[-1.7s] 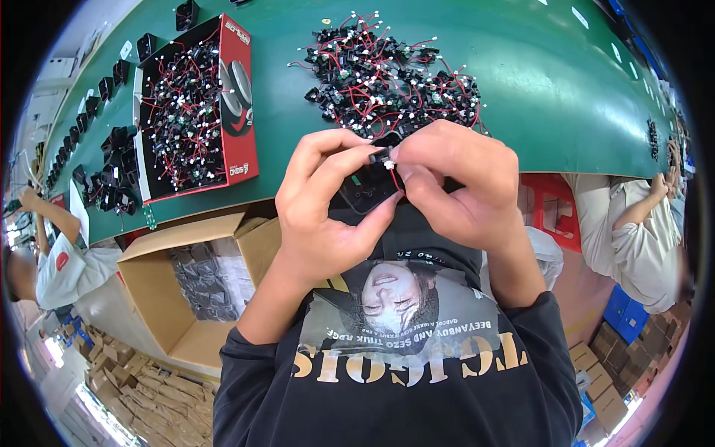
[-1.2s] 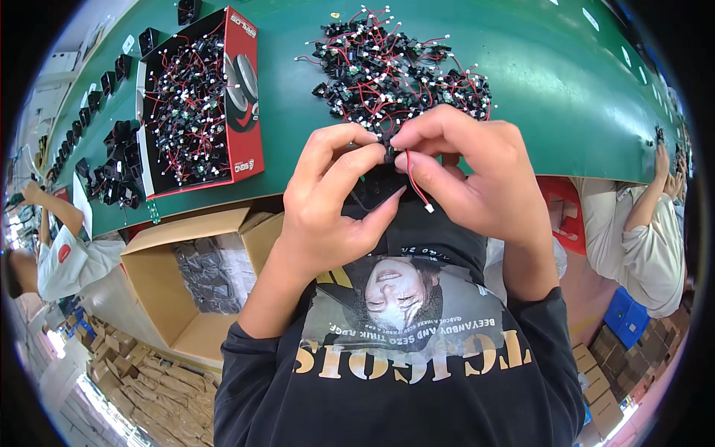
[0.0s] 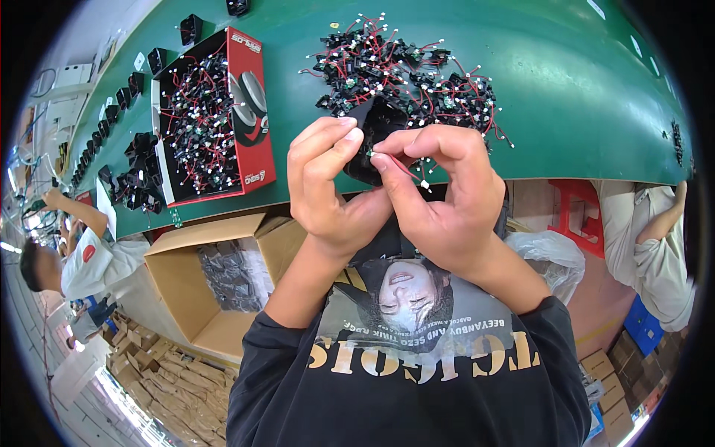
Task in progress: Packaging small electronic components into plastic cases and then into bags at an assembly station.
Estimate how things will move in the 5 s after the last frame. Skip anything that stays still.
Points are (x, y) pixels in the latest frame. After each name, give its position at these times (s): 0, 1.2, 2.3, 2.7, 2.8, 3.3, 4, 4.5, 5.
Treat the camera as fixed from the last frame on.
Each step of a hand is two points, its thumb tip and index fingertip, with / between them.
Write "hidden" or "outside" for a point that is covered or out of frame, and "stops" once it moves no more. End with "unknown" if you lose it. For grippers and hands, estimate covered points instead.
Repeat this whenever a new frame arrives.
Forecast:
black plastic case: (372, 136) (393, 219) (398, 237) (408, 221) (410, 188) outside outside outside outside
left hand: (381, 155)/(361, 137) (421, 266)/(408, 197) (421, 266)/(404, 237) (410, 236)/(411, 188) (406, 222)/(401, 164) (420, 0)/outside outside outside (313, 182)/(289, 121)
right hand: (389, 164)/(402, 140) (406, 214)/(399, 140) (403, 234)/(382, 161) (421, 220)/(407, 138) (420, 198)/(418, 120) outside outside outside outside

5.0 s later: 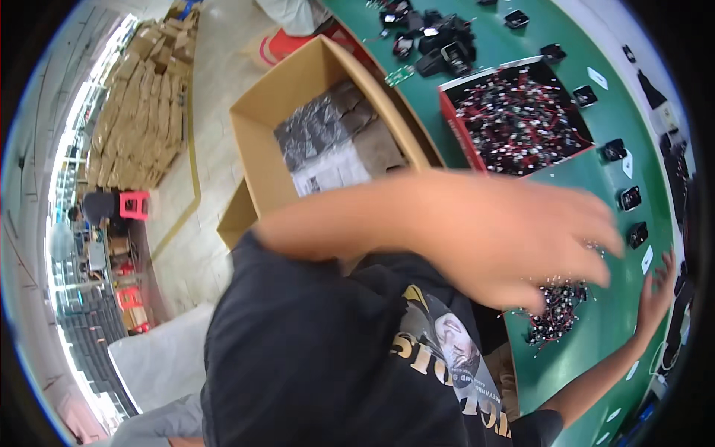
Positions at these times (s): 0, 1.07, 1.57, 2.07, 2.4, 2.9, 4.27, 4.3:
bunch of clear plastic bags: hidden hidden hidden hidden hidden (354, 161) (318, 156) (320, 155)
left hand: (545, 276)/(577, 259) (357, 109)/(355, 110) (366, 116)/(363, 115) (361, 126)/(364, 120) (379, 148)/(384, 142) (354, 151)/(356, 148) (315, 144)/(313, 149) (318, 144)/(315, 148)
right hand: (649, 273)/(664, 248) (438, 258)/(427, 240) (436, 255)/(428, 238) (440, 257)/(432, 240) (444, 260)/(437, 244) unknown

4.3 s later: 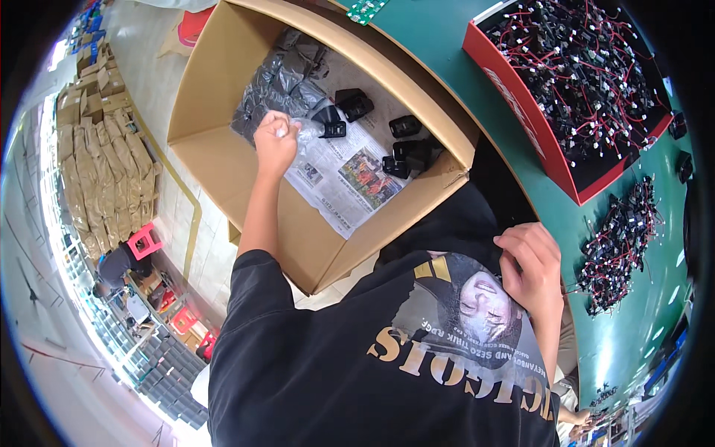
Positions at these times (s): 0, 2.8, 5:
bunch of clear plastic bags: (302, 129) (279, 151) (298, 82)
left hand: (294, 116)/(292, 122) (264, 136)/(267, 132) (284, 72)/(285, 70)
right hand: (507, 252)/(500, 241) (500, 249)/(493, 239) (498, 241)/(489, 229)

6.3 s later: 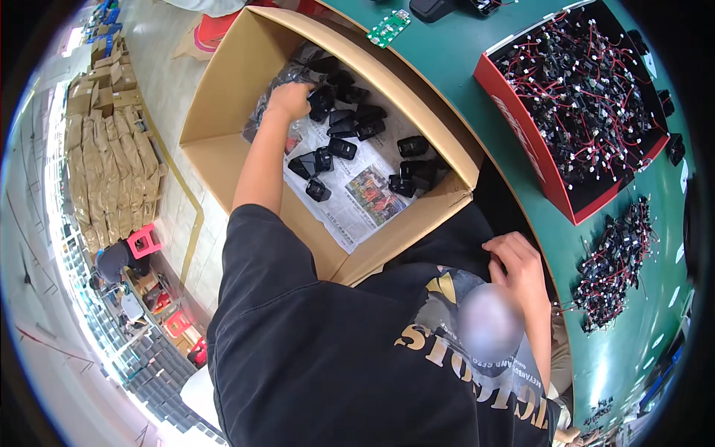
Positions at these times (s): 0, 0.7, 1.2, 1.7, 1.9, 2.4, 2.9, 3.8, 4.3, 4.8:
bunch of clear plastic bags: (295, 125) (299, 115) (308, 119) (293, 103) (272, 125) (295, 126) (274, 138) (282, 151) (260, 160) (279, 146)
left hand: (301, 101)/(307, 92) (303, 92)/(306, 90) (306, 102)/(305, 100) (269, 99)/(271, 93) (249, 117)/(251, 115) (287, 117)/(292, 113) (266, 113)/(267, 110) (277, 122)/(278, 121) (258, 129)/(254, 133) (277, 131)/(275, 123)

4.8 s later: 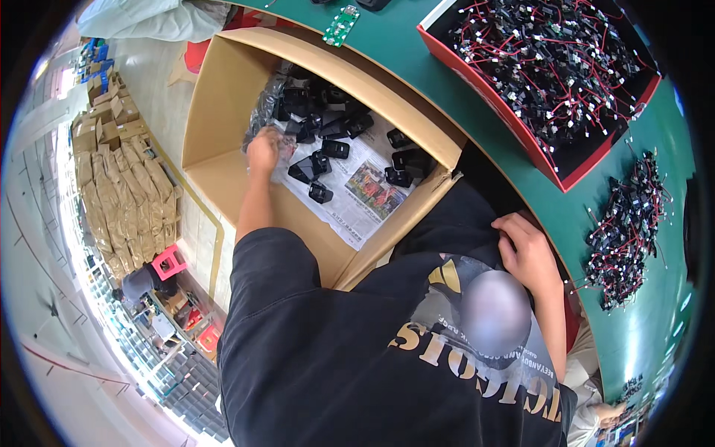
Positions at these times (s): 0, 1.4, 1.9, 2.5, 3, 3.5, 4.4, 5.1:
bunch of clear plastic bags: (280, 154) (268, 168) (265, 158) (272, 169) (259, 171) (277, 156) (279, 157) (284, 159)
left hand: (277, 140)/(274, 133) (256, 143)/(255, 142) (253, 139)/(253, 139) (253, 141)/(257, 140) (239, 151)/(241, 151) (269, 121)/(259, 121) (259, 129)/(261, 123) (275, 129)/(272, 131)

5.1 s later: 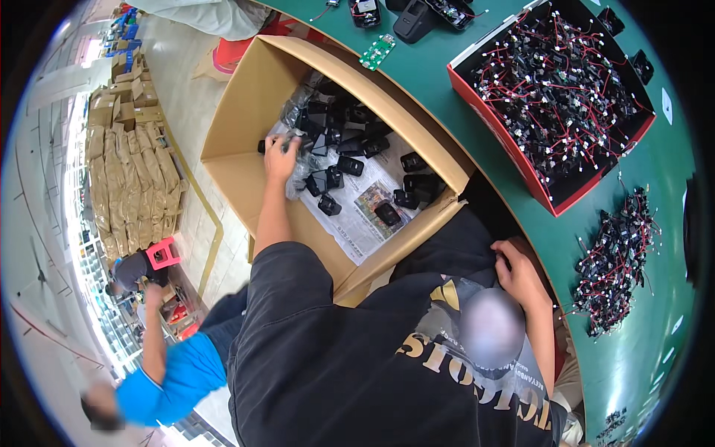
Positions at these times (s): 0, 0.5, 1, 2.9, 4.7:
bunch of clear plastic bags: (296, 170) (273, 155) (274, 152) (276, 136) (285, 110)
left hand: (292, 140)/(288, 141) (252, 131)/(255, 139) (269, 120)/(265, 116) (263, 111)/(254, 105) (314, 79)/(311, 73)

